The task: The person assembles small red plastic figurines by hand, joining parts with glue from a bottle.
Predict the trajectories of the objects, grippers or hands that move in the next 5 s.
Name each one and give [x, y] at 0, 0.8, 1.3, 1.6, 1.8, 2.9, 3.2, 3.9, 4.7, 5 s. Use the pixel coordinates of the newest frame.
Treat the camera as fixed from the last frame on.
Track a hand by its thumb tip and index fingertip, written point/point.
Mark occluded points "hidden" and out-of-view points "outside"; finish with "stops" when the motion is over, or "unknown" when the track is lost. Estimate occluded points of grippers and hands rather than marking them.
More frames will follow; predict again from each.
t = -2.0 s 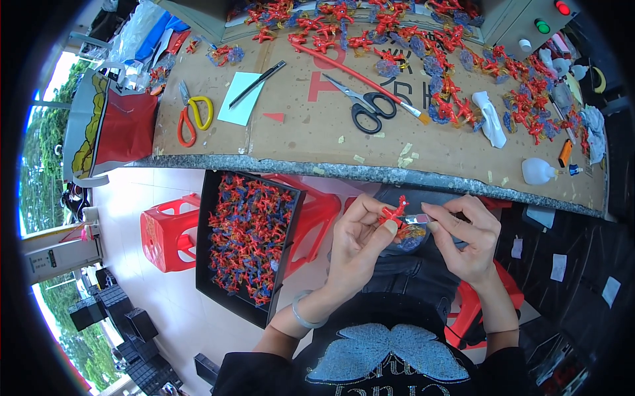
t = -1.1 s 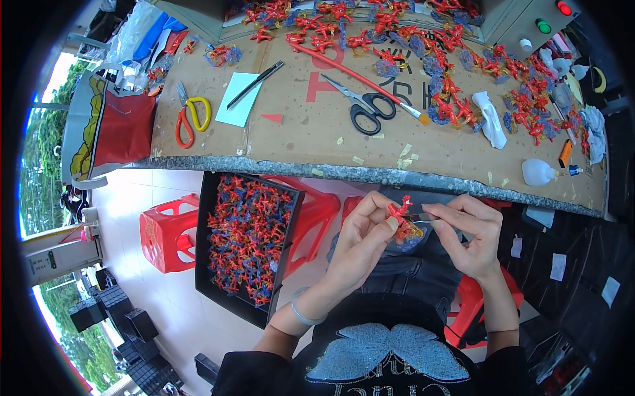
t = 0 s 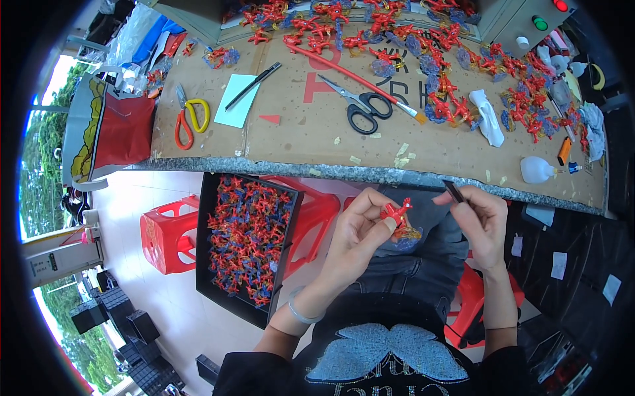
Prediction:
red figurine with blue base: [401, 222] [322, 200] [325, 200] [336, 204] [351, 211] [352, 222] [344, 225] [372, 227] [430, 243] [451, 224]
silver utility knife: [457, 196] [306, 102] stops
long red paintbrush: [357, 77] [357, 77] [358, 66] [455, 126] [439, 181] [505, 169] [374, 89] [378, 85] stops
left hand: [394, 220]/[396, 212] [309, 200]/[314, 193] [313, 202]/[321, 194] [327, 201]/[329, 199] [341, 206]/[342, 205] [337, 217]/[358, 211] [329, 223]/[350, 218] [360, 225]/[377, 218] [427, 231]/[428, 227] [454, 217]/[448, 216]
right hand: [445, 212]/[442, 200] [351, 108]/[337, 89] [405, 86]/[399, 80] [393, 150]/[389, 138] [379, 200]/[384, 185] [412, 176]/[413, 165] [412, 132]/[408, 113] [472, 202]/[474, 193] [606, 112]/[604, 114] [605, 104]/[602, 105]

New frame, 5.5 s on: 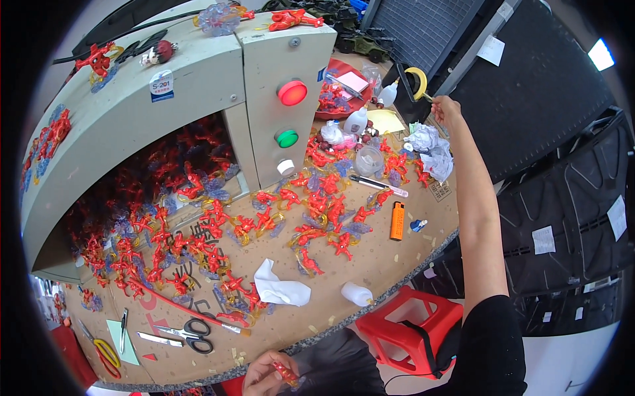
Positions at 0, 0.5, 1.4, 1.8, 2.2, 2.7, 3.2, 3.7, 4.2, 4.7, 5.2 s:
red figurine with blue base: [288, 375] [284, 377] [304, 378] [304, 378] [303, 375] [282, 357] [280, 374] [274, 389] [275, 393] outside outside
small piece of yellow tape: [430, 99] [429, 100] [432, 102] [428, 102] [426, 99] [457, 94] hidden hidden hidden hidden hidden
left hand: [283, 374]/[288, 366] [280, 375]/[285, 368] [299, 377]/[303, 369] [300, 378]/[303, 368] [298, 374]/[301, 365] [279, 364]/[280, 348] [269, 376]/[278, 368] [266, 390]/[267, 387] outside/[267, 394] outside outside
right hand: [434, 97]/[434, 102] [435, 103]/[433, 109] [436, 109]/[435, 112] [432, 107]/[433, 110] [430, 104]/[431, 106] [459, 101]/[458, 100] [305, 363]/[302, 360] [275, 385]/[275, 380] [281, 389]/[281, 382] outside outside

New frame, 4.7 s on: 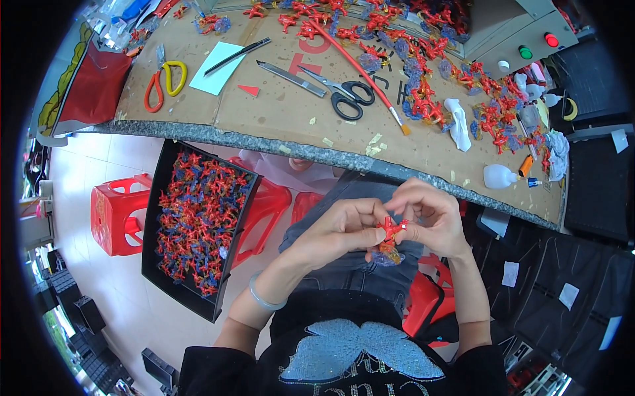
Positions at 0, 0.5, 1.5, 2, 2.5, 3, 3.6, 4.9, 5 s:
red figurine with blue base: [389, 240] [386, 228] [383, 228] [380, 236] [382, 236] [240, 107] [162, 37] [167, 34] [167, 34]
left hand: [386, 234]/[387, 231] [384, 221]/[383, 218] [388, 226]/[394, 218] [387, 224]/[382, 229] [385, 215]/[406, 223] [315, 173]/[349, 168] [170, 39]/[166, 33] outside outside
right hand: [392, 233]/[396, 219] [390, 221]/[381, 209] [388, 224]/[379, 207] [387, 228]/[381, 215] [407, 216]/[400, 198] [425, 208]/[420, 197] [414, 206]/[411, 200] [342, 210]/[338, 207] [342, 210]/[338, 206]

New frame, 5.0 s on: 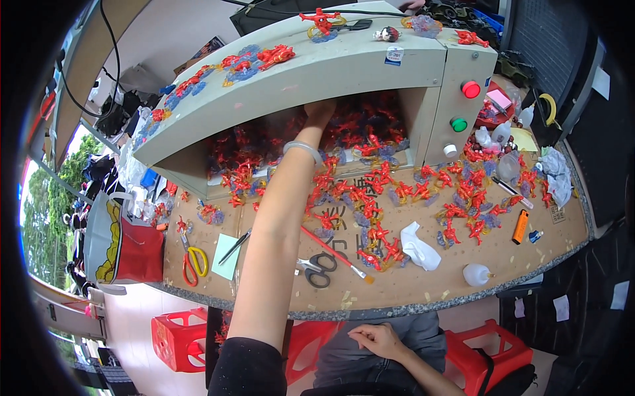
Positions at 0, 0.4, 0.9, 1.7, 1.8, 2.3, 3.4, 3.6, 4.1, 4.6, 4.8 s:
red figurine with blue base: hidden hidden hidden [291, 141] [291, 173] [348, 351] [371, 330] [374, 327] [377, 334] stops
left hand: [336, 84]/[325, 76] [279, 102]/[273, 88] [282, 98]/[279, 88] [288, 131]/[291, 128] [290, 164]/[295, 160] [342, 339]/[355, 339] [366, 333]/[378, 324] [368, 332]/[377, 319] [371, 338]/[379, 326] [380, 344]/[381, 333] [379, 346]/[382, 335]
right hand: [355, 336]/[353, 334] [354, 339]/[353, 336] [358, 337]/[356, 335] [361, 341]/[358, 335] [359, 355]/[355, 349] [357, 348]/[350, 339] [388, 321]/[385, 322] [390, 319]/[386, 318] [385, 323]/[381, 319] [382, 321]/[381, 325] [384, 321]/[384, 328]

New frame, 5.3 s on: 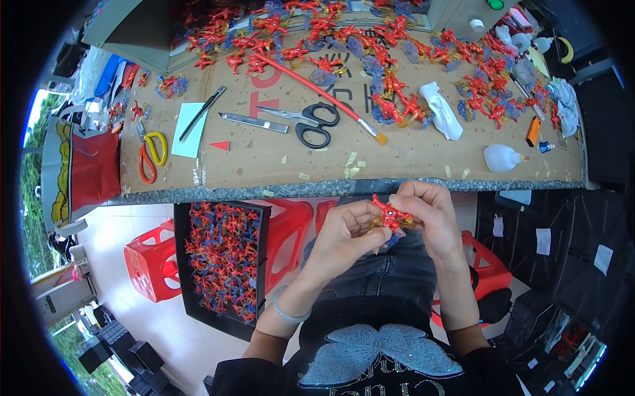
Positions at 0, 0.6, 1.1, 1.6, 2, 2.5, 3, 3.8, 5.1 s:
silver utility knife: [254, 121] [254, 121] [256, 117] [334, 193] [362, 202] [366, 203] [364, 203] [362, 202] [367, 203]
red figurine with blue base: [391, 219] [295, 193] [278, 196] [298, 188] [316, 190] stops
left hand: [386, 231]/[393, 218] [295, 201]/[309, 189] [280, 214]/[289, 182] [298, 197]/[312, 182] [317, 199]/[325, 180] [318, 200]/[320, 178] [318, 201]/[319, 179] [318, 200]/[328, 184] [321, 200]/[323, 177]
right hand: [396, 195]/[402, 212] [318, 126]/[319, 120] [255, 121]/[259, 106] [345, 189]/[337, 175] [362, 205]/[345, 187] [364, 206]/[347, 189] [360, 207]/[343, 191] [359, 211]/[341, 190] [362, 210]/[349, 191]

